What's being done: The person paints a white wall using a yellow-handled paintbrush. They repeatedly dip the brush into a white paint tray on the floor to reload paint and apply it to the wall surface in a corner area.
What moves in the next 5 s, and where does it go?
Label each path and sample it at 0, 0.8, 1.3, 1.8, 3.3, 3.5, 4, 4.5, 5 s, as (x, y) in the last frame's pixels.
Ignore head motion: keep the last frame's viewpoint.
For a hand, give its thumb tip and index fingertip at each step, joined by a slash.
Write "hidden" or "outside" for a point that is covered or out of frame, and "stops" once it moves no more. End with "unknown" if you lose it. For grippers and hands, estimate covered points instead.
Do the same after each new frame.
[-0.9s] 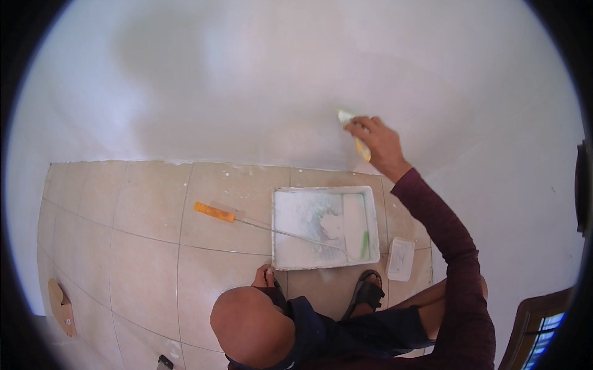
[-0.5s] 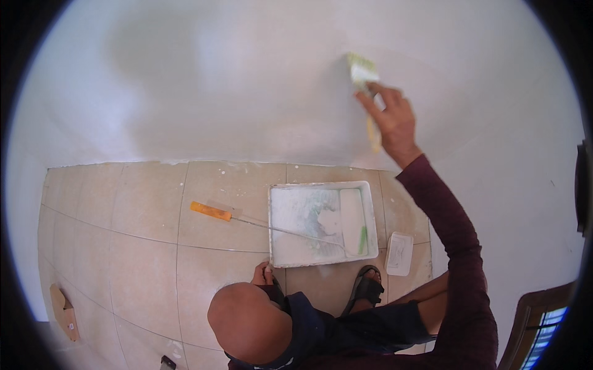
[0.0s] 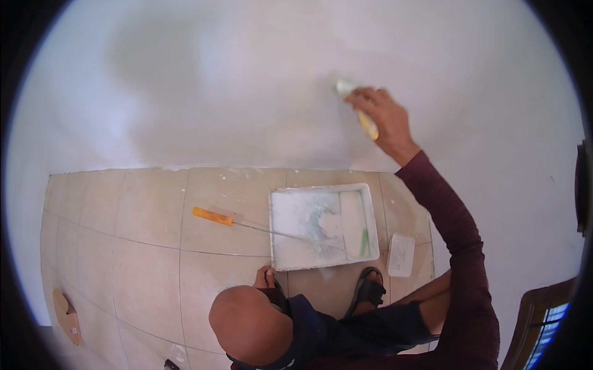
yellow-handled paintbrush: (358, 108) (354, 117) (414, 146) (385, 221) (347, 222) (358, 222) (482, 160) (491, 133) (492, 135)
left hand: (270, 272)/(268, 267) (270, 271)/(270, 266) (271, 262)/(267, 251) (266, 251)/(263, 238) (244, 270)/(243, 269) (207, 252)/(209, 250) (230, 239)/(233, 234) (240, 240)/(240, 235) (237, 240)/(238, 234)
right hand: (363, 118)/(348, 103) (361, 127)/(347, 113) (405, 152)/(401, 141) (381, 223)/(380, 219) (345, 225)/(345, 221) (355, 223)/(353, 218) (479, 159)/(485, 154) (488, 132)/(495, 128) (488, 133)/(495, 128)

